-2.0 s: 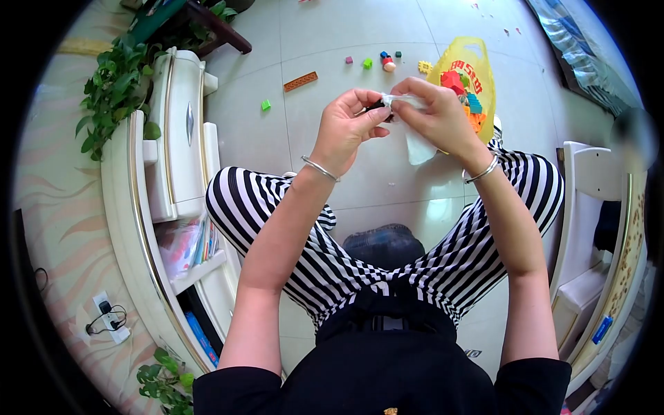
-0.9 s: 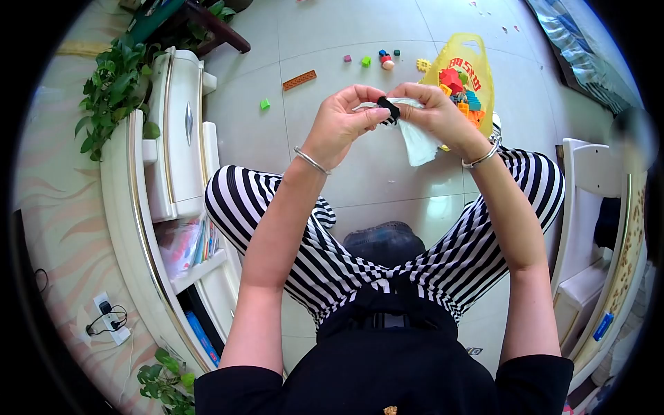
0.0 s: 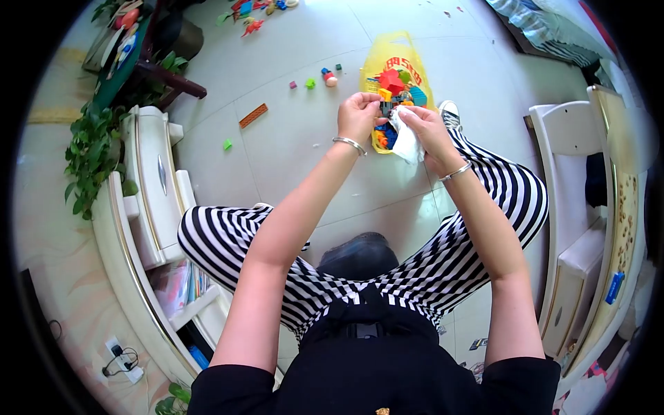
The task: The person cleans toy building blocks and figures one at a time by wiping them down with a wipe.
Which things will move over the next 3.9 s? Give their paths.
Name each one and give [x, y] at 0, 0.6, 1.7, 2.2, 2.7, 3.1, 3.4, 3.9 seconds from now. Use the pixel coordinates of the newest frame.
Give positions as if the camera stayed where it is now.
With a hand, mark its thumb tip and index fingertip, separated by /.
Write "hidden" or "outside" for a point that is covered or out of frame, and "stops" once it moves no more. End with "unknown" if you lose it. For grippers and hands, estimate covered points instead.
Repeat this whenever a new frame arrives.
white wipe: [405, 137] [352, 137] [234, 151] [253, 133] [294, 132] [314, 127] [308, 124] [303, 130]
lime green ridged block: [227, 144] [227, 144] [231, 145] [243, 120] [281, 119] [302, 130] [293, 113] [287, 115]
left hand: [378, 100]/[380, 97] [341, 117]/[349, 107] [225, 147]/[224, 149] [234, 121]/[242, 120] [260, 115]/[277, 114] [281, 123]/[297, 123] [271, 108]/[291, 109] [265, 111]/[286, 113]
right hand: [401, 111]/[394, 111] [343, 112]/[340, 114] [228, 140]/[230, 141] [242, 121]/[248, 122] [274, 104]/[275, 99] [297, 107]/[296, 102] [294, 96]/[292, 91] [287, 106]/[286, 100]

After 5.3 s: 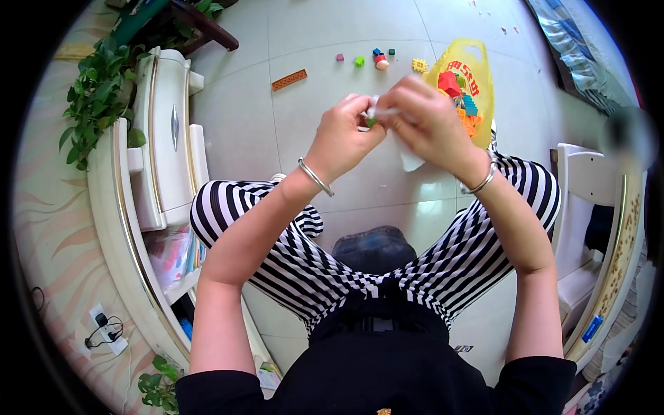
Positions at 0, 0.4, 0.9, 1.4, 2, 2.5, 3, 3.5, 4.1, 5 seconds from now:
white wipe: [407, 150] [418, 137] [422, 140] [417, 133] [421, 124] [413, 131] [416, 136] [414, 123] [403, 120] [410, 131]
lime green ridged block: [370, 119] [380, 106] [386, 109] [389, 114] [376, 97] [372, 96] [377, 104] [374, 97] [367, 85] [376, 98]
left hand: [380, 124]/[381, 110] [385, 119]/[385, 105] [391, 124]/[374, 71] [392, 126]/[373, 65] [380, 115]/[377, 87] [374, 106]/[373, 82] [384, 113]/[371, 69] [366, 99]/[379, 83] [359, 91]/[363, 82] [368, 92]/[387, 96]
right hand: [391, 109]/[392, 102] [402, 95]/[405, 90] [402, 99]/[403, 92] [399, 94]/[399, 87] [405, 82]/[410, 76] [396, 92]/[401, 86] [399, 90]/[401, 81] [404, 84]/[409, 78] [393, 80]/[395, 76] [393, 90]/[398, 86]

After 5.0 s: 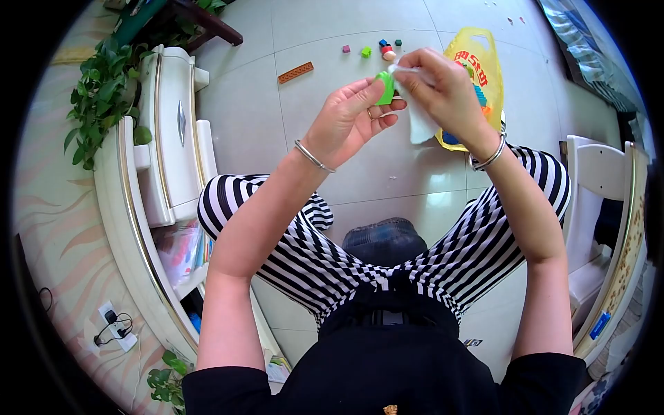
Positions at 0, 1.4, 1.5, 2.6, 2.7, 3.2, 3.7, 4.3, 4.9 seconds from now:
white wipe: [419, 119] [407, 129] [414, 126] [480, 147] [480, 146] [408, 137] [326, 79] [315, 84] [378, 57]
lime green ridged block: [384, 88] [373, 82] [373, 77] [458, 104] [451, 112] [451, 112] hidden hidden hidden
long brown building plate: [296, 72] [296, 72] [296, 72] [296, 72] [296, 72] [296, 72] [296, 72] [298, 72] [341, 59]
left hand: [375, 80]/[394, 84] [358, 72]/[379, 76] [354, 70]/[374, 71] [476, 113]/[479, 117] [482, 119]/[484, 124] [406, 117]/[402, 118] [321, 83]/[324, 83] [296, 81]/[292, 71] [333, 49]/[348, 59]
right hand: [400, 78]/[406, 74] [392, 89]/[395, 84] [396, 90]/[397, 90] [492, 129]/[492, 120] [494, 129]/[495, 123] [417, 112]/[413, 105] [324, 75]/[322, 74] [316, 71]/[315, 71] [366, 33]/[367, 34]

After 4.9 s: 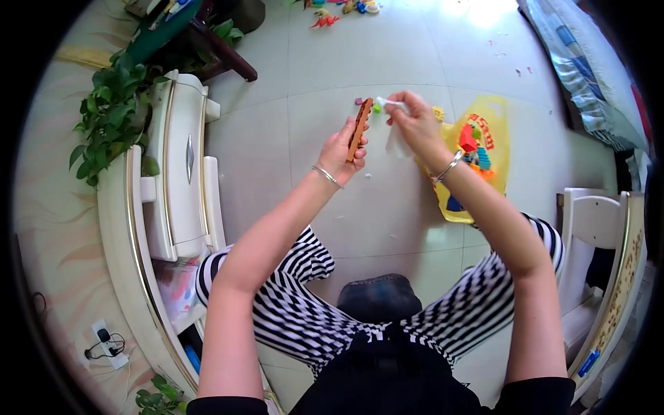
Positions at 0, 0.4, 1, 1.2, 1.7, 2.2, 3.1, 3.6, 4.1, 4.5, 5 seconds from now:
white wipe: [396, 133] [451, 181] [392, 212] [402, 186] [406, 181] [475, 165] [476, 167] [465, 170] [398, 198] [454, 159] [430, 204]
long brown building plate: [359, 130] [402, 188] [383, 166] [392, 168] [396, 171] [413, 187] [411, 189] [404, 183] [387, 161] [397, 173] [372, 149]
left hand: [353, 118]/[366, 130] [391, 173]/[406, 191] [373, 153]/[389, 162] [378, 159]/[394, 173] [385, 156]/[399, 179] [419, 199]/[430, 176] [410, 220]/[428, 183] [393, 162]/[427, 173] [380, 143]/[397, 161] [393, 148]/[409, 170] [360, 133]/[377, 137]
right hand: [388, 105]/[388, 105] [439, 145]/[439, 137] [398, 213]/[395, 204] [406, 189]/[406, 179] [415, 181]/[410, 171] [465, 129]/[456, 124] [457, 145]/[450, 140] [453, 138]/[447, 130] [399, 202]/[402, 193] [442, 134]/[440, 126] [401, 184]/[397, 176]

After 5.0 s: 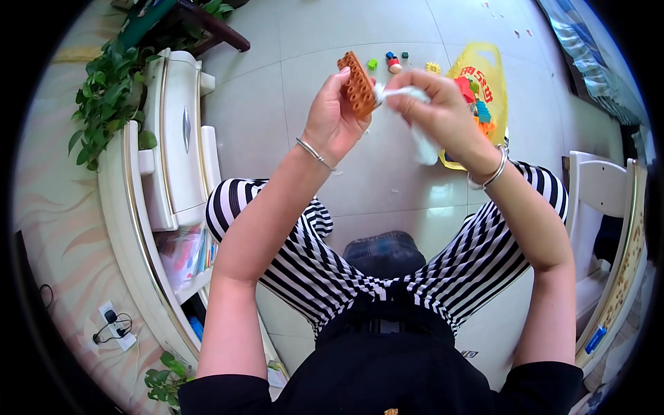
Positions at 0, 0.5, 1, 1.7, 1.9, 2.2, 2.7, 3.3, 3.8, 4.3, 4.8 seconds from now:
white wipe: [418, 130] [389, 95] [376, 118] [440, 84] [421, 70] [378, 149] [440, 89] [420, 75] [380, 120] [430, 56] [386, 122]
long brown building plate: [357, 84] [362, 72] [359, 74] [386, 97] [380, 100] [367, 93] [382, 105] [381, 114] [368, 98] [385, 109] [378, 102]
left hand: [343, 70]/[360, 72] [340, 64]/[359, 65] [340, 63]/[354, 68] [368, 70]/[401, 87] [370, 78]/[394, 87] [356, 73]/[378, 80] [375, 85]/[400, 89] [376, 90]/[397, 97] [359, 77]/[381, 83] [376, 85]/[404, 95] [367, 81]/[392, 85]
right hand: [385, 109]/[382, 103] [391, 97]/[390, 87] [383, 124]/[380, 115] [420, 57]/[418, 52] [411, 69]/[413, 63] [377, 154]/[379, 144] [415, 58]/[418, 59] [401, 75]/[403, 67] [381, 129]/[383, 114] [422, 58]/[424, 51] [390, 125]/[390, 114]

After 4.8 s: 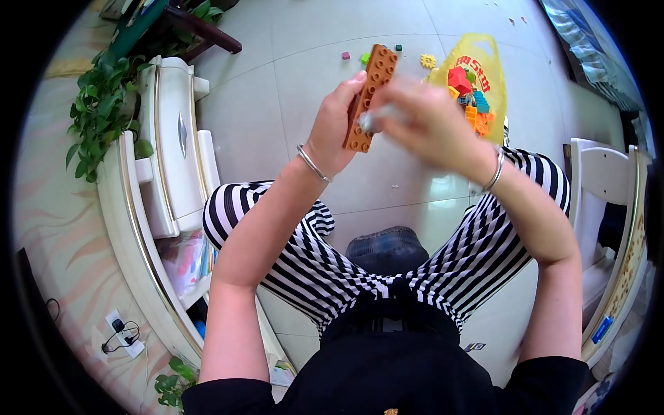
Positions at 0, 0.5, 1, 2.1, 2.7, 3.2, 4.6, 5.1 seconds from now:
white wipe: [378, 118] [363, 143] [420, 45] [350, 178] [390, 66] [376, 97] [373, 100] [343, 208]
long brown building plate: [369, 98] [363, 92] [377, 106] [359, 92] [366, 106] [366, 103] [354, 95] [356, 97]
left hand: [357, 76]/[384, 79] [350, 72]/[376, 77] [365, 80]/[395, 87] [347, 74]/[363, 72] [361, 76]/[393, 83] [355, 75]/[385, 80] [343, 70]/[370, 73] [344, 73]/[371, 75]
right hand: [382, 121]/[382, 110] [371, 151]/[370, 141] [417, 48]/[415, 37] [362, 185]/[362, 175] [391, 71]/[394, 62] [380, 100]/[382, 91] [379, 107]/[379, 92] [360, 206]/[357, 201]

